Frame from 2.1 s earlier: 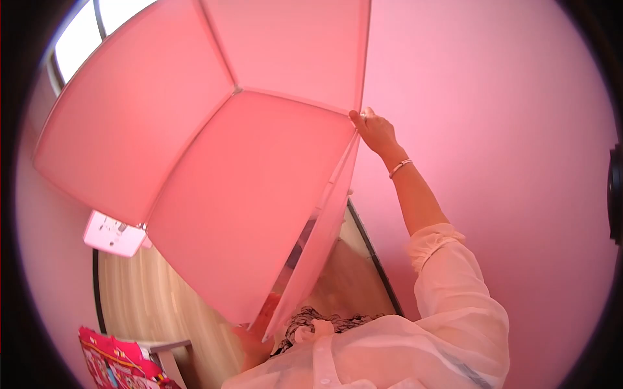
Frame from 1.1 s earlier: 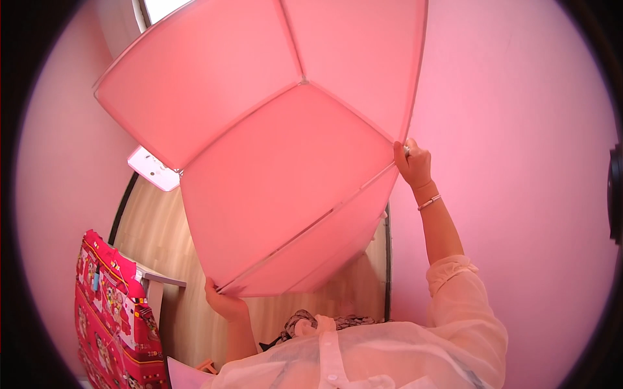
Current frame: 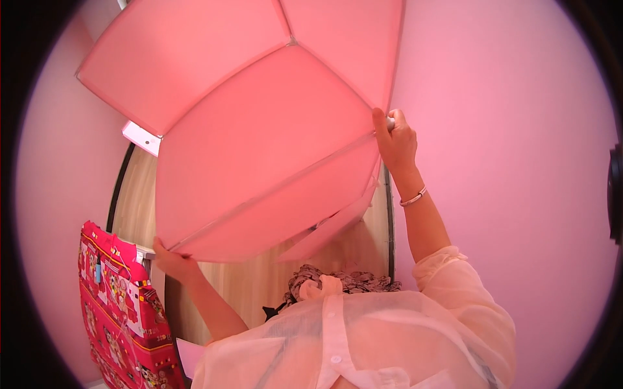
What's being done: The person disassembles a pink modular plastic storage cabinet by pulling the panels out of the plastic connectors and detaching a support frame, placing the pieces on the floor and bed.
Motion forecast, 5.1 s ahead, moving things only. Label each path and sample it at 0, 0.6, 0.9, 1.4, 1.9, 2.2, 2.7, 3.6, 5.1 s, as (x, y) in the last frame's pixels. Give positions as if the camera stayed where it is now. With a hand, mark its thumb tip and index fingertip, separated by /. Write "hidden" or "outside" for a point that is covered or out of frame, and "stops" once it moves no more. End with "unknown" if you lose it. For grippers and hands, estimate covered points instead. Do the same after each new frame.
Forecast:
plain pink plastic panel: (287, 209) (299, 212) (303, 213) (306, 206) (296, 212) (303, 210) (329, 215) (361, 206) (328, 262)
left hand: (155, 237)/(167, 231) (188, 252)/(195, 243) (190, 256)/(199, 246) (191, 258)/(200, 247) (190, 255)/(201, 249) (195, 256)/(208, 251) (210, 266)/(231, 266) (301, 269)/(302, 264) (282, 301)/(280, 297)
right hand: (377, 110)/(385, 122) (416, 93)/(405, 114) (407, 91)/(411, 117) (397, 108)/(406, 117) (393, 114)/(403, 121) (399, 106)/(406, 121) (410, 100)/(407, 118) (421, 124)/(407, 125) (378, 185)/(381, 192)

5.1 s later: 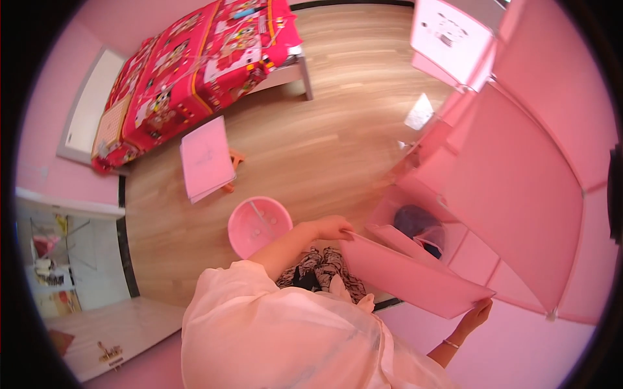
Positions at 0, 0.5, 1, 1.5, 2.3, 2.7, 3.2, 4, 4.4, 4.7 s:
plain pink plastic panel: (414, 277) (286, 212) (242, 166) (208, 157) (206, 157) (218, 149) stops
pink plastic shelf panel: (516, 194) (516, 194) (516, 194) (516, 194) (516, 194) (516, 194) (516, 194) (519, 173) (520, 178) (516, 181)
left hand: (352, 240)/(353, 234) (208, 199)/(205, 196) (228, 218)/(237, 220) (212, 178)/(211, 179) (203, 190)/(199, 197) (243, 192)/(244, 191) (328, 172)/(332, 175) (459, 150)/(456, 167) (453, 149)/(448, 162) (450, 171)/(448, 184)
right hand: (487, 298)/(478, 301) (349, 203)/(349, 201) (268, 145)/(268, 145) (236, 151)/(236, 153) (304, 171)/(305, 176) (299, 178)/(300, 184) (393, 215)/(385, 218) (575, 260)/(559, 271) stops

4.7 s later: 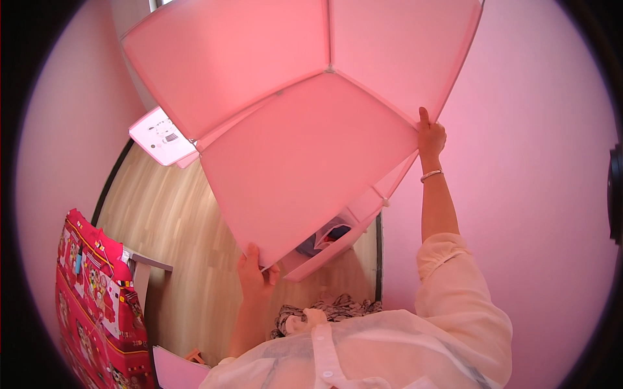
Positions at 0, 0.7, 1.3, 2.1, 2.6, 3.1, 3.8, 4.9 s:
plain pink plastic panel: hidden hidden hidden hidden (284, 231) (284, 231) (286, 220) (155, 322)
pink plastic shelf panel: (302, 160) (309, 161) (301, 157) (296, 162) (230, 67) stops
left hand: (251, 244)/(263, 247) (263, 245)/(276, 249) (229, 230)/(242, 237) (236, 240)/(257, 250) (211, 260)/(219, 262) (194, 274)/(199, 274) (206, 262)/(210, 264) (206, 354)/(207, 350)
right hand: (421, 108)/(422, 131) (427, 102)/(426, 125) (425, 107)/(430, 134) (445, 147)/(444, 149) (324, 225)/(326, 227) (270, 254)/(271, 258) (303, 238)/(305, 238) (195, 300)/(198, 301)

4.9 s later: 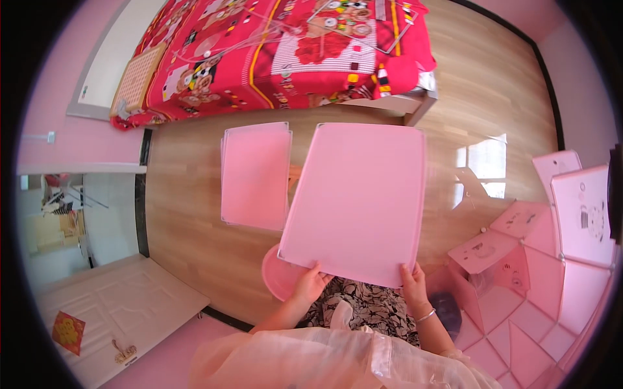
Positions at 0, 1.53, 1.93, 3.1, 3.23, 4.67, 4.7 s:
pink door panel with cartoon cow: (586, 214) (586, 214) (586, 214) (587, 228) (585, 238) (602, 254) (603, 255)
left hand: (319, 262)/(322, 255) (334, 160)/(328, 152) (492, 151)/(489, 148) unknown
right hand: (403, 264)/(399, 261) (454, 295)/(444, 298) (495, 290)/(485, 291) unknown

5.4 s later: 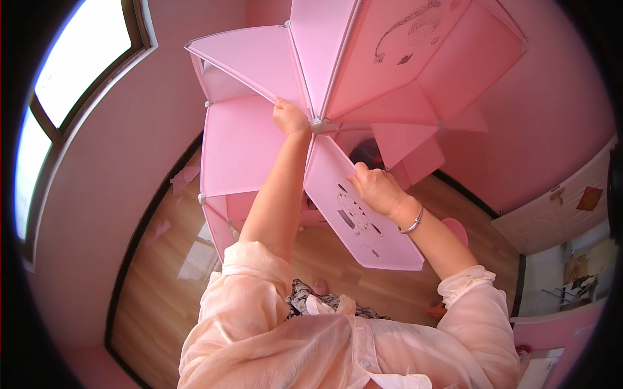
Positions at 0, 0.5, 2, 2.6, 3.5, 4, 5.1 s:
pink door panel with cartoon cow: (355, 212) (367, 194) (366, 199) stops
left hand: (275, 98)/(293, 105) (275, 101)/(292, 109) outside outside outside outside outside
right hand: (350, 178)/(363, 176) (362, 171)/(375, 166) outside outside outside outside outside

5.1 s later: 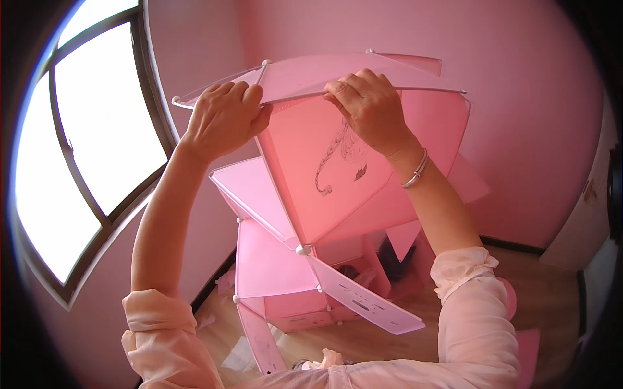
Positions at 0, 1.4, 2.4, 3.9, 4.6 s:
plain pink plastic panel: (355, 71) (380, 60) (442, 22) (512, 372) (536, 346)
left hand: (262, 102)/(247, 103) (254, 108)/(240, 111) (254, 111)/(245, 104) (485, 348)/(484, 359) (520, 362)/(520, 365)
right hand: (332, 94)/(334, 89) (465, 69)/(464, 62) (519, 49)/(514, 60) outside outside

